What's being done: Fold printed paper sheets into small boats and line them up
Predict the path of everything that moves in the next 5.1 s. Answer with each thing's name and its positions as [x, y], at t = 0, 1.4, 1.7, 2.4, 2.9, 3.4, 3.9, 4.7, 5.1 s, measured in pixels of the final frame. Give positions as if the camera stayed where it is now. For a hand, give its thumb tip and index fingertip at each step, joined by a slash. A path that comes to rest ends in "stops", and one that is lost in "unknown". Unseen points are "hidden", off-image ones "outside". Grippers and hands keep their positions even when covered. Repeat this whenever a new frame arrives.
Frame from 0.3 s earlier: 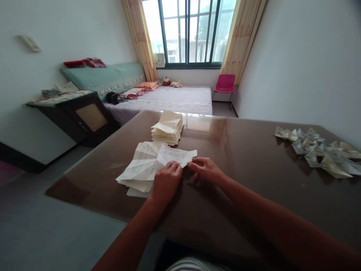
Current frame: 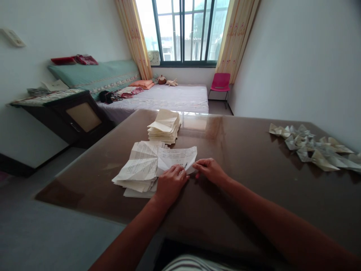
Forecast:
white paper sheet with lines of text: [177, 157] [205, 154] [192, 182] [222, 171] [219, 169] [219, 156] stops
white paper sheet with bold black title: hidden [148, 135] [142, 160] stops
left hand: [188, 176]/[185, 175] [151, 159]/[158, 148] [157, 173]/[154, 163] [225, 178]/[228, 167] [217, 166]/[224, 163] [211, 151]/[210, 148] [211, 158]/[212, 158] [209, 157]/[210, 155] [218, 168]/[222, 165]
right hand: [192, 165]/[192, 170] [218, 152]/[213, 153] [205, 164]/[210, 165] [226, 152]/[225, 148] [230, 188]/[222, 173] [228, 159]/[228, 164] [227, 158]/[227, 153] [227, 157]/[227, 158] [227, 157]/[227, 158]

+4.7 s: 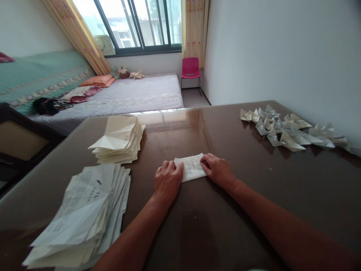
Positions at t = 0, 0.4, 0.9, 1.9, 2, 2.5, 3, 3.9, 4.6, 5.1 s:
left hand: [181, 170]/[183, 166] [193, 183]/[198, 176] [199, 193]/[200, 179] [180, 184]/[181, 183] [180, 182]/[183, 178] [190, 178]/[191, 171] [180, 174]/[184, 167] [189, 174]/[190, 166] [187, 176]/[191, 172] [185, 170]/[185, 174]
right hand: [202, 163]/[202, 164] [202, 163]/[202, 164] [201, 173]/[195, 171] [210, 176]/[205, 174] [210, 176]/[204, 172] [204, 172]/[202, 172] [213, 170]/[202, 161] [202, 160]/[199, 154] [207, 174]/[199, 166] [201, 161]/[207, 167]

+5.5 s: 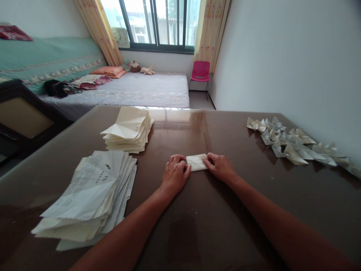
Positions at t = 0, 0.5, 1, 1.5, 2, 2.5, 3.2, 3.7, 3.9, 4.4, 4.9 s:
white paper sheet with lines of text: [196, 162] [194, 161] [196, 162] [196, 161] [196, 160] [198, 162] [192, 156] [192, 158] [191, 156] stops
left hand: [190, 166]/[187, 172] [189, 165]/[186, 169] [190, 167]/[191, 163] [198, 180]/[200, 169] [195, 178]/[198, 168] [191, 174]/[190, 174] [182, 167]/[186, 159] [185, 172]/[192, 168] [185, 171]/[191, 167] [184, 172]/[190, 169] [187, 174]/[193, 166]
right hand: [204, 159]/[209, 163] [201, 156]/[205, 159] [202, 155]/[206, 159] [203, 155]/[205, 153] [198, 192]/[199, 168] [202, 168]/[199, 154] [199, 159]/[197, 161] [203, 170]/[198, 168] [201, 169]/[198, 169] [199, 159]/[201, 162] [199, 159]/[202, 161]

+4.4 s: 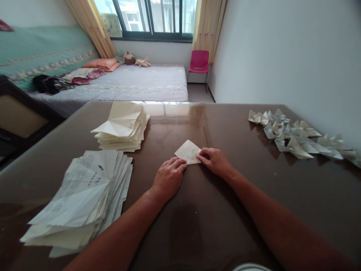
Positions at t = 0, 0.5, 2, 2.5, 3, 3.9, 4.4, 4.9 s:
white paper sheet with lines of text: [189, 153] [188, 152] [189, 152] [188, 153] [190, 154] [192, 161] stops
left hand: [183, 170]/[189, 167] [186, 172]/[192, 163] [187, 172]/[191, 165] [186, 171]/[191, 165] [176, 164]/[184, 158] [186, 165]/[184, 167] stops
right hand: [198, 156]/[201, 159] [198, 156]/[201, 158] [202, 166]/[193, 160] [204, 165]/[201, 163] [200, 161]/[193, 157] [194, 169]/[198, 171] [194, 168]/[199, 170] [197, 170]/[196, 169]

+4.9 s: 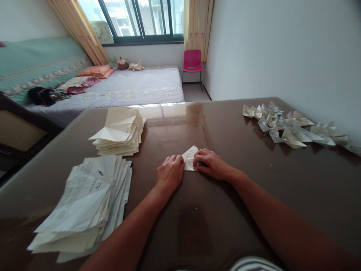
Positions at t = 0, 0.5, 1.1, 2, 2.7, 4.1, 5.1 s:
white paper sheet with lines of text: [190, 159] [190, 157] [188, 160] [187, 159] [192, 167] [191, 164] [190, 163]
left hand: [184, 163]/[182, 165] [189, 171]/[191, 166] [187, 180]/[184, 169] [184, 171]/[186, 160] [185, 169]/[188, 160] [187, 175]/[188, 168] [185, 170]/[185, 169]
right hand: [195, 168]/[194, 167] [194, 169]/[192, 168] [196, 170]/[191, 168] [197, 167]/[193, 167] [196, 165]/[191, 165] [197, 174]/[190, 159] [197, 169]/[192, 165]

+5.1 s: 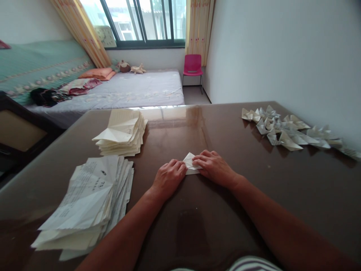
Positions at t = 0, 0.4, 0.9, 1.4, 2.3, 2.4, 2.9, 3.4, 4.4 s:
left hand: [186, 171]/[186, 170] [184, 170]/[186, 170] [182, 167]/[181, 171] [182, 163]/[177, 169] [188, 172]/[195, 165] [188, 173]/[196, 165] [189, 173]/[196, 166] [191, 174]/[195, 168] [199, 165]/[198, 157]
right hand: [198, 169]/[193, 166] [198, 167]/[195, 167] [205, 165]/[203, 166] [204, 162]/[207, 164] [203, 161]/[207, 162] [203, 161]/[207, 161] [207, 166]/[199, 160] [211, 171]/[208, 169] [205, 164]/[205, 161]

